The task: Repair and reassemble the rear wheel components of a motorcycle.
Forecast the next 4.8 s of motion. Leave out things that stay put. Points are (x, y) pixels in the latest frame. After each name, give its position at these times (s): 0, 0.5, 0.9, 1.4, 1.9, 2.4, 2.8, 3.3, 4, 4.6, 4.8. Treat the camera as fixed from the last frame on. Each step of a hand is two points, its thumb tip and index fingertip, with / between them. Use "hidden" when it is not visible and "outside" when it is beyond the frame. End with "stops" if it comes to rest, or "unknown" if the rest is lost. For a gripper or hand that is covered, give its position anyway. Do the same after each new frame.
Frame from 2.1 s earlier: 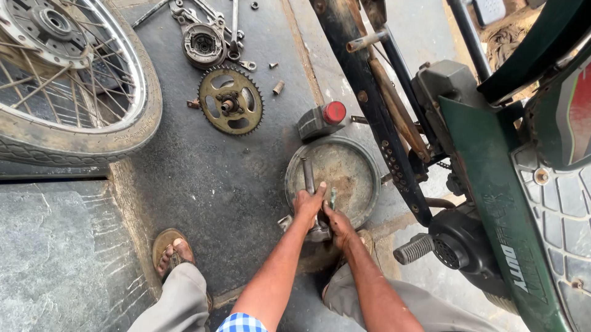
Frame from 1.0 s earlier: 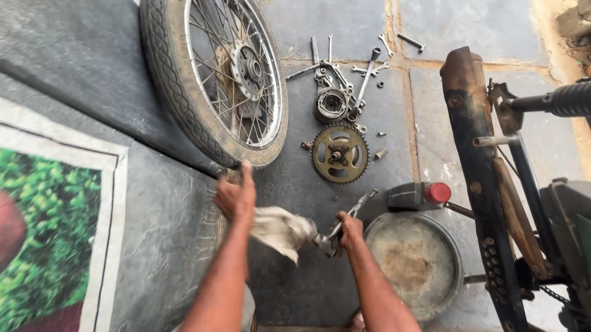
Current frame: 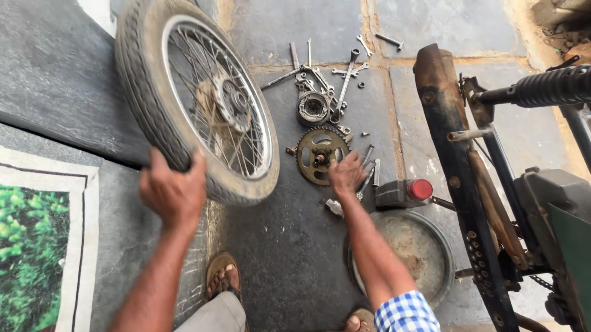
spoked motorcycle wheel with tyre: (211, 103) (212, 146) (248, 153) (307, 183) (334, 211) (296, 252) (296, 273) (298, 298) stops
gold toothed sprocket: (323, 157) (334, 156) (358, 152) (346, 170) (321, 208) (321, 208) (321, 208) (321, 208) (344, 165) (317, 143) (317, 143)
long steel punch rod: (368, 156) (368, 156) (368, 156) (368, 156) (368, 156) (368, 156) (368, 156) (368, 156) (368, 156) (368, 156) (369, 179)
dirty white rag: (179, 214) (195, 266) (206, 294) (221, 329) outside outside outside outside (303, 314) (279, 295) (257, 273)
left hand: (194, 154)/(173, 156) (175, 150)/(141, 160) (220, 209)/(180, 189) (320, 323)/(280, 285) (286, 297)/(304, 291) (246, 326)/(253, 317) outside (299, 282)/(309, 284) (309, 282)/(319, 278) (266, 250)/(269, 251) (256, 255)/(250, 231)
right hand: (334, 156)/(352, 145) (356, 155)/(364, 154) (369, 154)/(390, 155) (295, 159)/(317, 125) (367, 261)/(400, 207) (371, 278)/(370, 259) (375, 297)/(374, 298) (342, 283)/(364, 279) (359, 187)/(361, 193) (365, 181)/(370, 175) (358, 197)/(371, 193)

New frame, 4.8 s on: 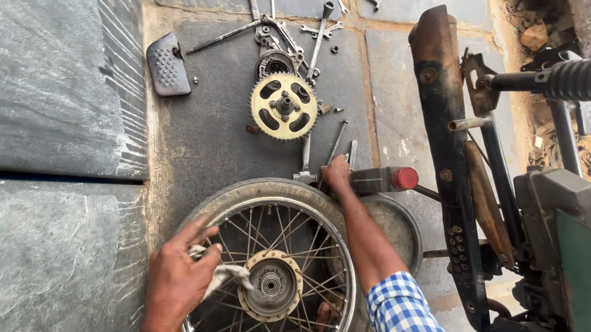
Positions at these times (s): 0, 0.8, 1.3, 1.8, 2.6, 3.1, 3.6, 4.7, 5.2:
steel hammer: (306, 161) (306, 161) (306, 161) (309, 153) (322, 171) (361, 256) (351, 265) (346, 266) (309, 288)
long steel punch rod: (335, 148) (332, 220) (297, 212) (209, 206) (246, 257) (256, 263) (278, 275) (282, 271) (282, 267)
dirty white rag: (222, 274) (168, 323) outside (180, 313) stops
left hand: (217, 248)/(206, 218) (232, 282)/(216, 260) (222, 305)/(203, 292) (212, 193)/(219, 190) (259, 268)/(261, 256) (266, 275)/(267, 269) (287, 282)/(286, 276) (298, 258)/(299, 277) (302, 263)/(300, 269)
right hand: (323, 167)/(336, 163) (316, 244)/(315, 244) (299, 244)/(298, 235) (320, 157)/(309, 144) (321, 176)/(335, 174) (351, 265)/(353, 255) (341, 264)/(341, 259) (343, 287)/(348, 276) (325, 282)/(323, 281)

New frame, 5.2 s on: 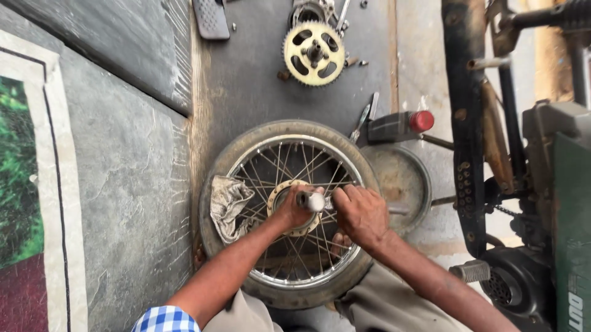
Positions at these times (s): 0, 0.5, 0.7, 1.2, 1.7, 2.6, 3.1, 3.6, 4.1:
steel hammer: (331, 201) (342, 195) (412, 205) (329, 206) (330, 196) (385, 190) (396, 211) (385, 221) (385, 221)
long steel punch rod: (305, 195) (305, 193) (305, 192) hidden hidden (240, 108) (210, 227) (222, 174) (181, 199)
dirty white rag: (230, 205) (230, 205) (230, 205) (230, 205) (230, 205) (230, 205) (230, 205) (231, 225) (250, 247)
left hand: (322, 195)/(319, 201) (320, 190)/(323, 201) (320, 182)/(317, 202) (316, 191)/(315, 199) (315, 191)/(316, 201) (252, 92)/(267, 115) (253, 208)/(249, 192) (215, 176)/(215, 181) (222, 190)/(222, 182)
right hand: (343, 200)/(342, 198) (356, 194)/(353, 193) (376, 183)/(382, 178) (327, 198)/(341, 193) (345, 196)/(343, 192) (368, 191)/(377, 188) (389, 203)/(391, 209) (365, 219)/(356, 222) (363, 156)/(375, 161)

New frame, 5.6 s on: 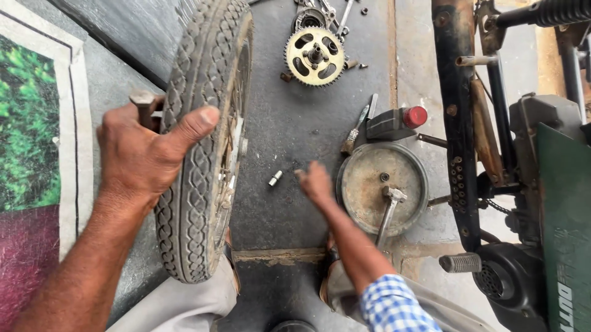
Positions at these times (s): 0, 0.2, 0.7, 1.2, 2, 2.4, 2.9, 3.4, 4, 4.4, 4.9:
spoked motorcycle wheel with tyre: (208, 138) (212, 141) (210, 149) (244, 168) (273, 182) (278, 187) (280, 193) stops
long steel punch rod: (143, 103) (159, 112) (160, 107) (198, 156) (262, 284) (269, 308) (263, 254) (257, 157) (278, 173) (280, 180) (294, 177)
dirty white rag: hidden hidden hidden hidden (272, 218) (272, 218) (307, 192) (316, 182) stops
shiny metal spacer sleeve: (275, 178) (274, 167) (377, 198) stops
left hand: (208, 114)/(188, 135) (218, 116)/(190, 144) (217, 124)/(205, 135) (266, 168)/(239, 176) (202, 261)/(220, 244) (236, 261)/(240, 264) (263, 232)/(266, 237) (269, 152)/(273, 152) (288, 168)/(290, 165) (293, 179)/(295, 172) (302, 180)/(299, 166)
right hand: (296, 172)/(312, 164) (267, 179)/(275, 169) (286, 172)/(289, 177) (256, 178)/(240, 183) (286, 195)/(307, 195) (288, 209)/(305, 200) (299, 223)/(308, 205) (383, 199)/(388, 194) (391, 232)/(401, 236) (391, 225)/(397, 229) (394, 212)/(393, 219)

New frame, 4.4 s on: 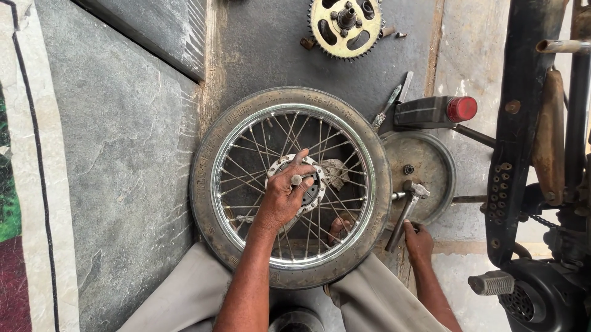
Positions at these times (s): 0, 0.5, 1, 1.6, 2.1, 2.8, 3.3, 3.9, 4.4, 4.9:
steel hammer: (406, 212) (413, 211) (411, 192) (338, 187) (362, 190) (335, 181) (325, 202) (420, 185) (394, 227) (401, 240)
long steel punch rod: (296, 181) (312, 176) (308, 177) (307, 177) (307, 177) hidden hidden (286, 142) (322, 274) (284, 294)
left hand: (313, 182)/(314, 172) (320, 181)/(318, 163) (318, 184)/(315, 163) (313, 181)/(316, 169) (312, 177)/(313, 161) (312, 176)/(313, 168) (304, 170)/(311, 167) (303, 151)/(300, 144) (332, 287)/(323, 283) (310, 298)/(304, 292)
right hand: (405, 222)/(411, 225) (410, 207)/(407, 213) (398, 214)/(401, 209) (350, 212)/(356, 206) (363, 217)/(377, 207) (355, 203)/(361, 193) (340, 218)/(354, 202) (405, 215)/(410, 210) (383, 241)/(398, 246) (386, 227)/(361, 218)

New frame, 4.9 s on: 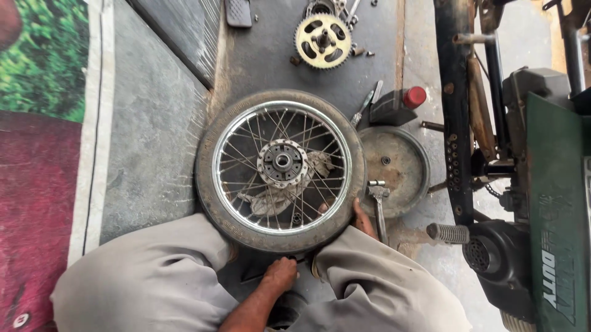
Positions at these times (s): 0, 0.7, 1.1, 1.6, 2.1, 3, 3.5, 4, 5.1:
spoked motorcycle wheel with tyre: (282, 168) (251, 93) (185, 110) (178, 96) (174, 86) (179, 81) (179, 42) (193, 22) (199, 28)
gold toothed sprocket: (322, 41) (322, 41) (322, 41) (322, 41) (322, 41) (322, 41) (322, 41) (322, 41) (312, 56)
long steel punch rod: (272, 271) (264, 257) (264, 257) (264, 257) (264, 257) (264, 257) (264, 257) hidden hidden
small wheel bearing: (297, 219) (297, 219) (295, 221) (345, 176) (369, 164) stops
left hand: (296, 275)/(291, 271) (261, 148)/(237, 70) (179, 78)/(151, 61) (165, 67)/(127, 10) (161, 86)/(91, 7) (151, 78)/(88, 48) outside outside outside
right hand: (359, 197)/(340, 194) (282, 107)/(292, 103) (297, 227)/(303, 211) (342, 176)/(356, 174) (219, 150)/(223, 139) outside/(168, 14) (255, 86)/(252, 87) (296, 100)/(294, 101) (324, 75)/(323, 78)

